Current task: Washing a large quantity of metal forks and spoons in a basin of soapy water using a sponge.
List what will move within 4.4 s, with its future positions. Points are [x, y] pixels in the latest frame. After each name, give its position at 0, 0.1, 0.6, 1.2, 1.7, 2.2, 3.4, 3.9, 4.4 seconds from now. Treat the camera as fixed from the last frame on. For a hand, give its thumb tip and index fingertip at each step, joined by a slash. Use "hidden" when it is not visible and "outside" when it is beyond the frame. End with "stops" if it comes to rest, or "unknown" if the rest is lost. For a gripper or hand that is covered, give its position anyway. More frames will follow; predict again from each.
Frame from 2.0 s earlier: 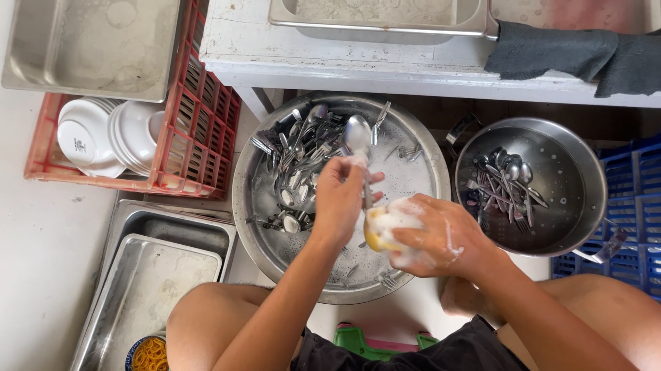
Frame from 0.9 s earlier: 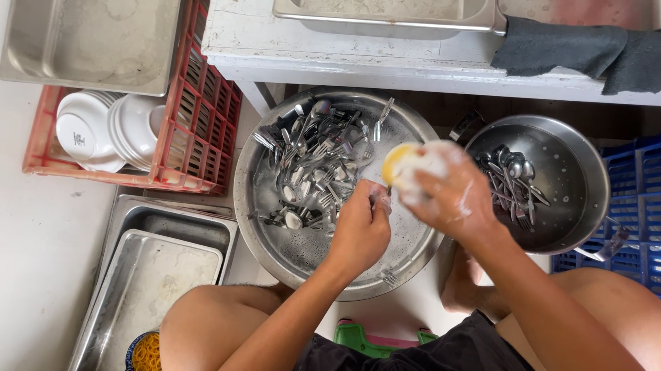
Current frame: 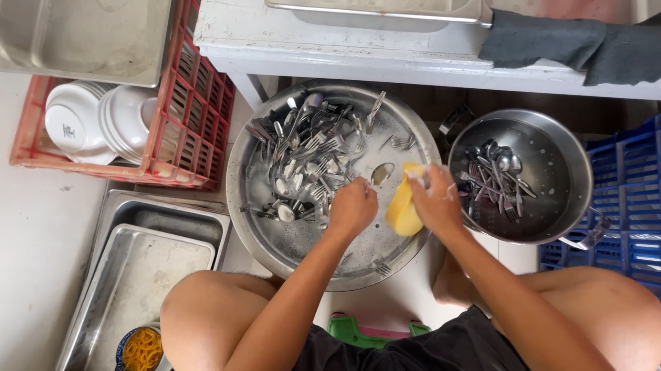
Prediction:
metal spoon: [374, 182] [375, 184] [391, 193] [390, 172] [390, 186] [394, 168] [390, 181] [402, 163] [405, 167]
left hand: [369, 192]/[368, 193] [372, 196]/[370, 194] [391, 194]/[387, 193] [390, 182]/[391, 174] [387, 196]/[387, 190] [391, 176]/[396, 170] [388, 193]/[388, 198] [403, 165]/[406, 164] [402, 175]/[403, 172]
right hand: [407, 182]/[418, 181] [409, 193]/[422, 194] [411, 193]/[423, 199] [414, 192]/[424, 197] [415, 192]/[424, 198] [415, 191]/[425, 199] [414, 193]/[423, 199] [413, 192]/[423, 196] [413, 182]/[422, 187]

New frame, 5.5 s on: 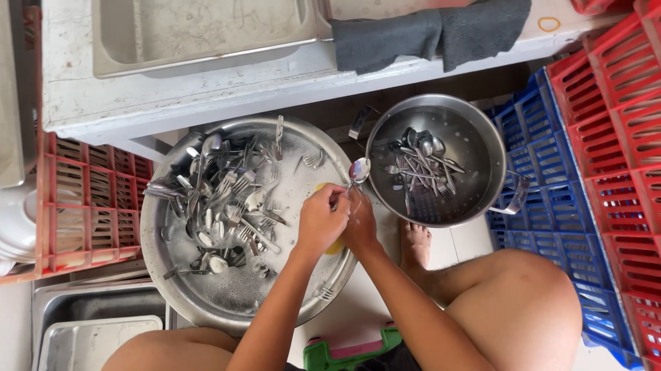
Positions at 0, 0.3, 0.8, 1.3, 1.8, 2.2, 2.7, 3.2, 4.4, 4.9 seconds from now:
yellow sponge: [330, 232] [334, 237] [327, 231] [321, 223] [322, 225] [323, 224] [321, 219] [329, 196] [233, 211] [236, 196]
metal fork: hidden hidden hidden hidden hidden [300, 203] [275, 199] [292, 227] [236, 227] [230, 217]
left hand: [344, 196]/[348, 195] [340, 192]/[343, 193] [327, 185]/[329, 180] [297, 213]/[295, 202] [307, 220]/[303, 208] [301, 211]/[299, 206] [267, 203]/[259, 193] [288, 248]/[285, 241] [229, 226]/[250, 219] [218, 217]/[240, 224]
right hand: [331, 200]/[334, 198] [333, 200]/[336, 197] [323, 203]/[336, 201] [322, 201]/[332, 198] [320, 202]/[332, 200] [323, 202]/[333, 199] [326, 197]/[333, 193] [333, 172]/[336, 162] [236, 225]/[225, 211] [237, 209]/[235, 198]

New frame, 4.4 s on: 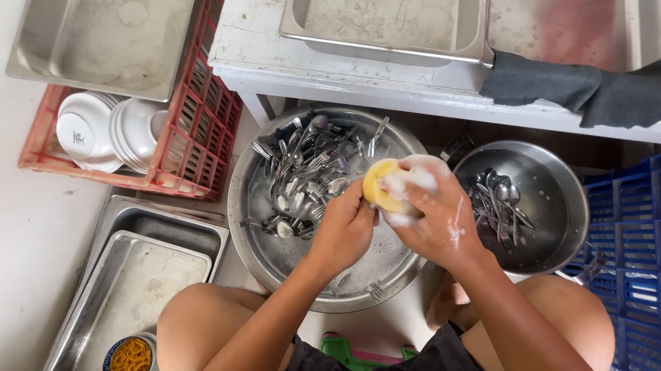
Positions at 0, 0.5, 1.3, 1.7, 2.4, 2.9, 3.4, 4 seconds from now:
yellow sponge: [390, 185] [394, 174] [393, 171] [428, 163] [399, 163] [425, 161] [403, 196] [412, 209]
metal fork: [370, 201] [372, 191] [368, 183] [367, 174] [369, 179] [373, 176] [379, 175] [390, 189]
left hand: [366, 198]/[383, 199] [363, 187]/[377, 200] [358, 188]/[370, 197] [355, 183]/[367, 189] [361, 191]/[371, 184] [363, 189]/[376, 197] [377, 186]/[375, 193] [389, 199]/[365, 178]
right hand: [385, 199]/[386, 184] [390, 185]/[392, 175] [387, 179]/[391, 170] [415, 153]/[436, 136] [393, 172]/[400, 167] [422, 147]/[439, 135] [399, 165]/[398, 151] [389, 182]/[399, 164]

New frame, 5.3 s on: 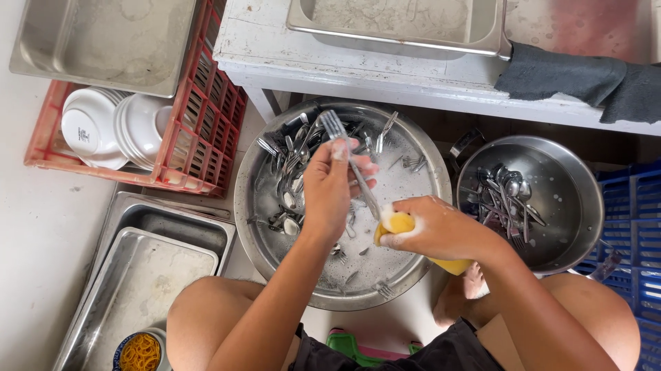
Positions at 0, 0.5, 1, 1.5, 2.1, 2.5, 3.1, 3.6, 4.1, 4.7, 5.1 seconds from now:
yellow sponge: [411, 231] [385, 220] [399, 185] [407, 167] [420, 194] [445, 184] [397, 184] [435, 157] [375, 214] [425, 186] [422, 175]
metal fork: [354, 167] [351, 176] [370, 204] [371, 188] [384, 181] [387, 179] [371, 194] [372, 179] [357, 196] [363, 193] [377, 216]
left hand: [338, 147]/[356, 145] [346, 160]/[355, 149] [361, 183]/[377, 172] [367, 190]/[386, 198] [377, 190]/[386, 181] [379, 182]/[383, 174] [367, 193]/[384, 171] [367, 180]/[378, 176] [356, 175]/[365, 169] [366, 161]/[378, 161] [384, 205]/[398, 206]
right hand: [384, 241]/[392, 238] [366, 243]/[374, 234] [383, 209]/[391, 202] [396, 179]/[411, 181] [434, 151]/[424, 160] [448, 142]/[427, 149] [388, 201]/[398, 203] [428, 165]/[440, 144] [372, 230]/[382, 230] [427, 203]/[421, 179] [416, 183]/[422, 185]

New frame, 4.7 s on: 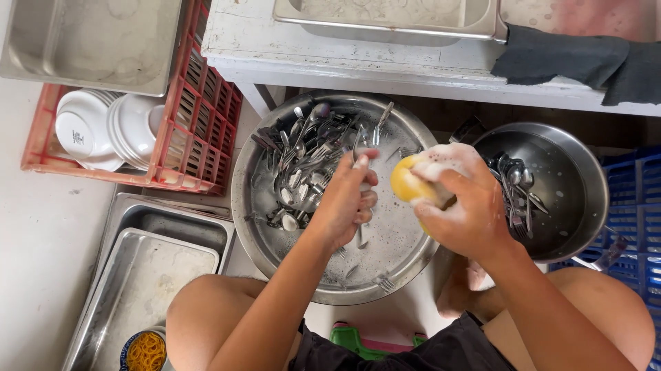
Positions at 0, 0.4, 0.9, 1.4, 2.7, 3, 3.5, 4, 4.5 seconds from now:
yellow sponge: [421, 179] [419, 168] [437, 151] [417, 214] [413, 221] stops
metal fork: [359, 188] [375, 211] [379, 192] [388, 192] [398, 198] [398, 192] [405, 181] [400, 201] [399, 170]
left hand: [360, 155]/[374, 155] [381, 200]/[396, 200] [385, 188]/[388, 210] [389, 198]/[391, 195] [405, 197]/[400, 193] [396, 201]/[395, 195] [408, 176]/[408, 170] [396, 199]/[400, 199] [400, 174]/[406, 176]
right hand: [425, 197]/[418, 172] [413, 177]/[419, 178] [431, 160]/[442, 148] [428, 196]/[439, 191] [423, 209]/[434, 203] stops

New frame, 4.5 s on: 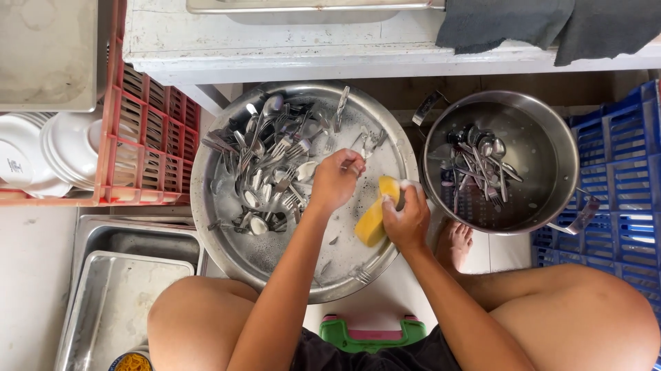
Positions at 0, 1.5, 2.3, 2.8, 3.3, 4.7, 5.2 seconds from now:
yellow sponge: [376, 211] [378, 215] [377, 213] [372, 214] [373, 192] [332, 167] [359, 171]
metal spoon: hidden hidden [362, 175] [362, 178] [327, 180] [321, 219] [325, 209]
left hand: [358, 164]/[365, 165] [362, 183]/[355, 170] [360, 172]/[360, 170] [336, 199]/[330, 180] [318, 213]/[320, 194] [305, 239]/[321, 238] [308, 231]/[325, 234]
right hand: [387, 198]/[398, 187] [388, 200]/[399, 194] [390, 199]/[398, 191] [382, 198]/[388, 191] [388, 174]/[379, 163] [334, 183]/[336, 175] [356, 162]/[362, 142]

